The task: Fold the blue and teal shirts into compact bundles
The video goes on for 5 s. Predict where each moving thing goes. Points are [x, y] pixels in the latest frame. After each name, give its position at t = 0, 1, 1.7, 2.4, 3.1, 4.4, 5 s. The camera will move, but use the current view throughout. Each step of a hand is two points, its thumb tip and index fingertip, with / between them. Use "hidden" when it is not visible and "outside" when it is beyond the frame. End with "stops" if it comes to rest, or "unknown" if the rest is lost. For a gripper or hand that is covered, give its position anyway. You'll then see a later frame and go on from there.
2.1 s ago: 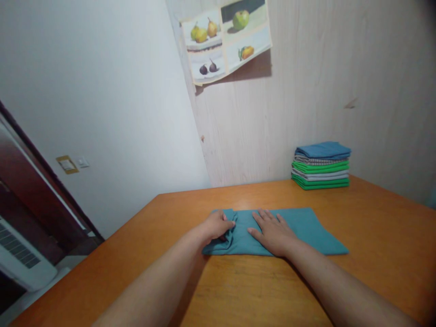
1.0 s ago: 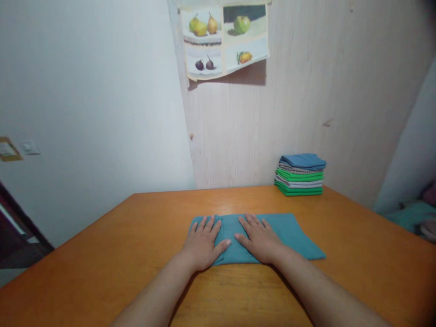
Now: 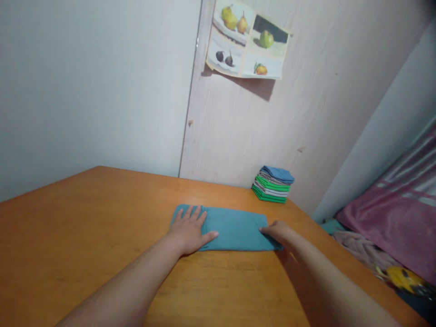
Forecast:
teal shirt: [227, 229] [218, 227] [216, 228] [219, 229] [216, 229] [209, 229] [215, 231]
left hand: [218, 233]/[207, 214] [219, 236]/[207, 214] [214, 228]/[207, 215] [205, 222]/[205, 212] [199, 206]/[199, 208] [193, 205]/[187, 220] [191, 215]/[190, 211]
right hand: [261, 230]/[268, 235] [227, 229]/[225, 220] [223, 219]/[220, 213] [235, 215]/[235, 215] [237, 222]/[243, 223] [208, 255]/[210, 233] [225, 205]/[226, 209]

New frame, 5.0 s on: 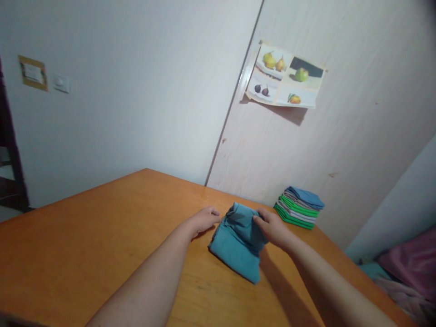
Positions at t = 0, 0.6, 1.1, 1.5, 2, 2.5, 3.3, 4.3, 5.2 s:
left hand: [222, 221]/[220, 218] [225, 220]/[225, 221] [224, 218]/[224, 218] [227, 221]/[231, 219] [233, 220]/[237, 215] [224, 215]/[226, 213] [225, 226]/[225, 223] [223, 224]/[224, 220] [219, 228]/[218, 225]
right hand: [254, 217]/[255, 222] [251, 218]/[251, 212] [255, 215]/[253, 214] [258, 222]/[260, 225] [256, 223]/[257, 217] [259, 220]/[258, 220] [242, 214]/[240, 215] [252, 223]/[251, 218] [246, 261]/[239, 255]

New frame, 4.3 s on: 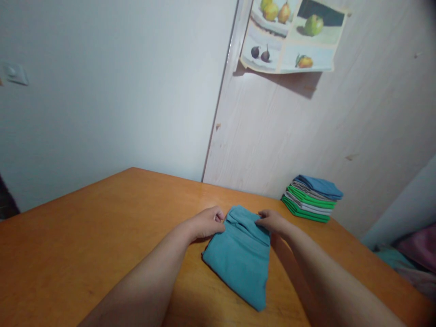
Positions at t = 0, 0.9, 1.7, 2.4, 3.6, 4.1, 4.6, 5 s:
teal shirt: [241, 254] [236, 256] [236, 257] [239, 264] [239, 260] [248, 263] [240, 258] [239, 257]
left hand: [222, 230]/[223, 223] [216, 234]/[216, 230] [219, 208]/[223, 210] [238, 249]/[233, 228] [242, 271]/[232, 228] [253, 275]/[247, 238] [251, 272]/[256, 250] [249, 278]/[257, 253]
right hand: [257, 222]/[255, 216] [251, 283]/[242, 275] [238, 302]/[230, 280] [284, 255]/[278, 255] [266, 246]/[256, 246] [276, 248]/[270, 247] [273, 253]/[272, 260] [271, 250]/[269, 258]

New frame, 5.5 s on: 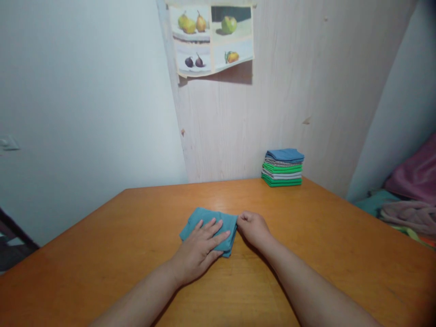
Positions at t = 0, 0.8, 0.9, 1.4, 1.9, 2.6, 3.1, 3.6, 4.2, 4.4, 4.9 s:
left hand: [220, 252]/[229, 234] [206, 249]/[224, 234] [204, 245]/[220, 234] [212, 255]/[221, 240] [206, 227]/[209, 213] [179, 237]/[188, 220] [186, 234]/[197, 224] [184, 233]/[195, 222] [206, 238]/[207, 218] [208, 241]/[211, 224] [211, 249]/[214, 248]
right hand: [239, 220]/[239, 227] [238, 220]/[237, 226] [238, 220]/[237, 227] [241, 217]/[239, 223] [218, 239]/[221, 213] [218, 244]/[216, 224] [219, 245]/[217, 226] [219, 241]/[216, 223] [243, 211]/[238, 212] [245, 210]/[241, 214] [246, 209]/[246, 219]

